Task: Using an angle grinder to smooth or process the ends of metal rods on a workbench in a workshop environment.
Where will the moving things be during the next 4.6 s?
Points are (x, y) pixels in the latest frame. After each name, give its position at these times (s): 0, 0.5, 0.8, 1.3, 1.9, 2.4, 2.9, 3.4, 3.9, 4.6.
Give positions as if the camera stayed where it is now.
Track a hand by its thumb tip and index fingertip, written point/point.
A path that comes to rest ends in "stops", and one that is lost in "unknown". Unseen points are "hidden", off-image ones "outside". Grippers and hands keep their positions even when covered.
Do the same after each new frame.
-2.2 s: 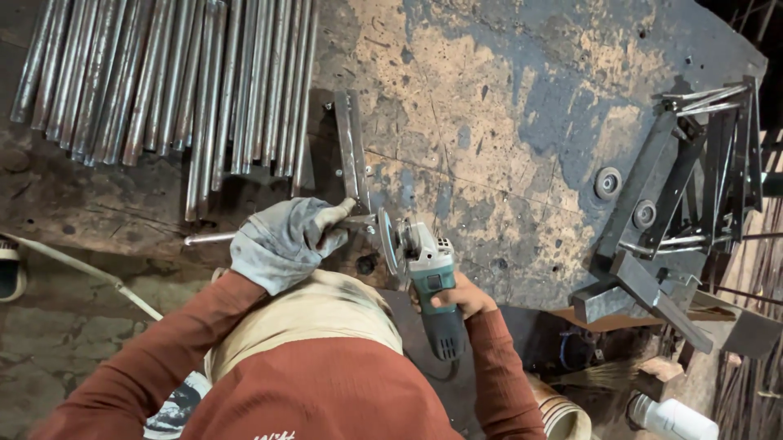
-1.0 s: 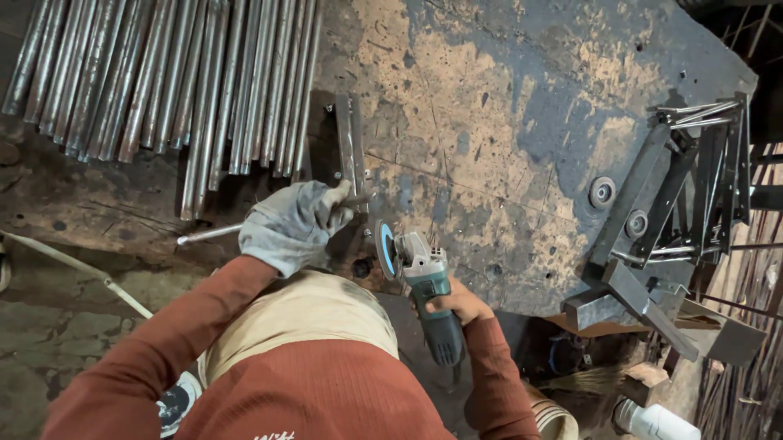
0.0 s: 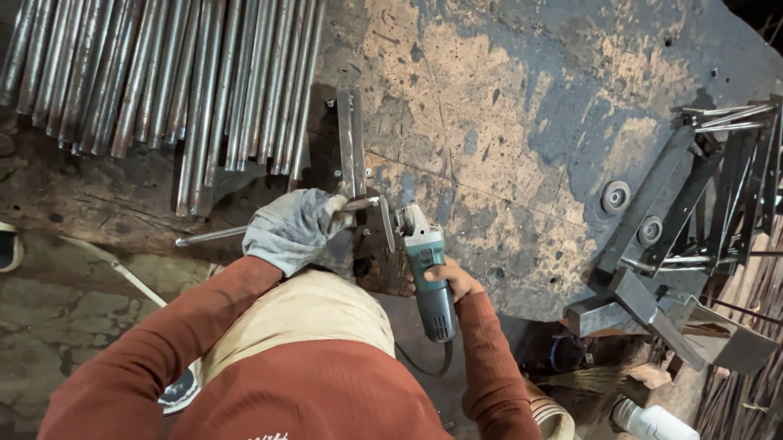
angle grinder with blue disc: (426, 262) (430, 257) (429, 260) (423, 264) (415, 260) (413, 260) (413, 260) (413, 256) stops
steel rod: (278, 222) (275, 228) (276, 227) (271, 220) (269, 215) (270, 216) (268, 211) stops
left hand: (348, 219)/(338, 214) (346, 224)/(340, 215) (348, 224)/(338, 218) (335, 211)/(331, 213) (339, 208)/(336, 199) (335, 209)/(338, 196) (337, 203)/(326, 202) (334, 209)/(341, 193) (336, 203)/(325, 203) (340, 207)/(338, 193)
right hand: (428, 276)/(411, 261) (436, 272)/(412, 253) (433, 271)/(415, 257) (417, 285)/(419, 259) (405, 280)/(407, 255) (404, 281)/(410, 248) (401, 282)/(409, 251) (402, 279)/(405, 251) (398, 280)/(405, 248) (397, 276)/(398, 248)

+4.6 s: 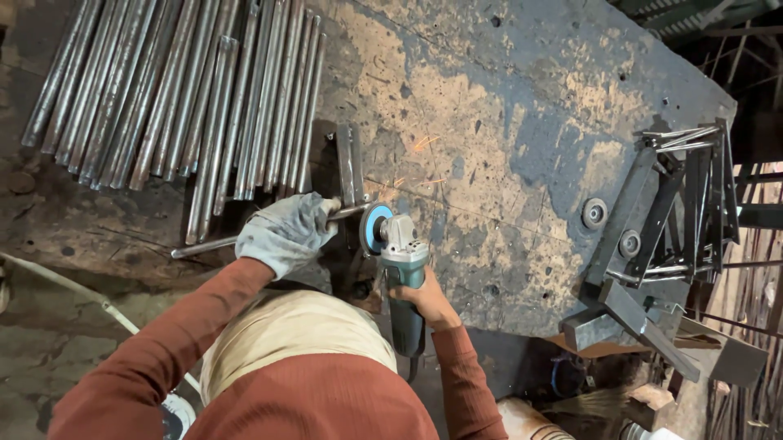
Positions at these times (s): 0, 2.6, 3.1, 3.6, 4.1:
angle grinder with blue disc: (404, 270) (373, 322) (308, 318) (390, 291) (465, 304)
steel rod: (272, 230) hidden hidden hidden (411, 265)
right hand: (393, 294)/(393, 267) (366, 360)/(371, 325) (318, 362)/(317, 304) (376, 320)/(395, 290) (444, 319)/(465, 304)

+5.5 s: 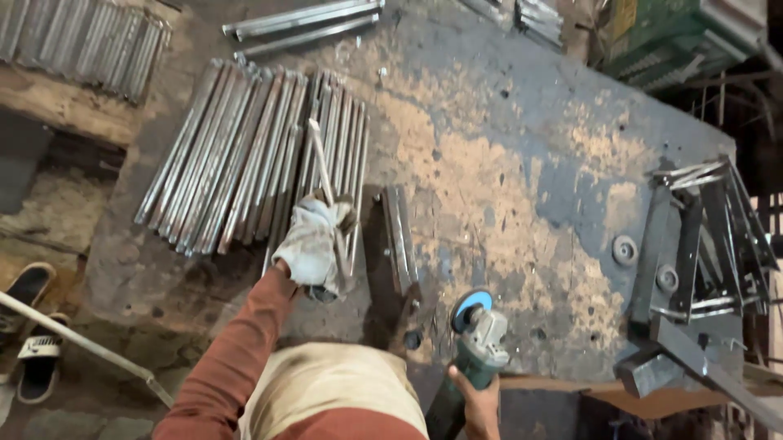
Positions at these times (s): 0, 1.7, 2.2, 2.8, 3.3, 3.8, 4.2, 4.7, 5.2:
angle grinder with blue disc: (475, 361) hidden hidden (490, 345) (486, 351) (482, 353) (480, 360) (463, 351) (453, 353)
steel rod: (329, 199) (298, 29) (298, 29) (298, 29) (298, 29) (298, 29) (298, 29) hidden hidden
steel rod: (265, 205) (265, 205) (265, 205) (265, 205) (265, 205) (290, 234) (334, 279) (346, 288) (340, 294)
left hand: (336, 183)/(342, 184) (285, 102)/(277, 81) (233, 194)/(207, 167) (281, 273)/(253, 248) (295, 257)/(278, 235) (316, 278)/(306, 254) (351, 280)/(346, 271) (368, 297)/(379, 269) (369, 306)/(386, 276)

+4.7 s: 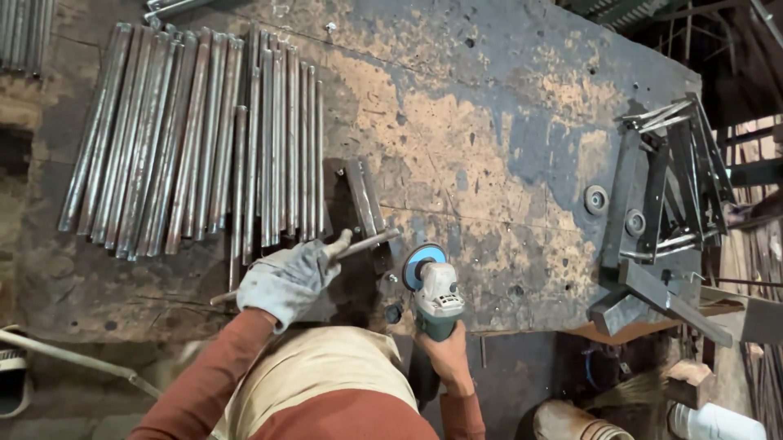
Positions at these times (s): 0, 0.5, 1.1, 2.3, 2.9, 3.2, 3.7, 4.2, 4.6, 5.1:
angle grinder with blue disc: (436, 306) (426, 308) (417, 313) (418, 315) (418, 312) (419, 309) (421, 312) (415, 307) (412, 307) (421, 313)
steel rod: (306, 266) (298, 278) (298, 284) (300, 293) stops
left hand: (335, 266)/(344, 235) (336, 277)/(352, 243) (335, 275)/(345, 255) (336, 282)/(342, 255) (337, 274)/(340, 263) (334, 279)/(343, 260) (334, 287)/(346, 251) (330, 287)/(339, 256) (335, 286)/(337, 263) (339, 282)/(336, 268)
right hand: (417, 331)/(439, 315) (411, 337)/(429, 319) (404, 341)/(411, 321) (403, 344)/(411, 322) (406, 339)/(421, 319) (407, 338)/(415, 318) (411, 339)/(418, 319) (403, 335)/(411, 316) (401, 336)/(413, 309) (410, 341)/(418, 321)

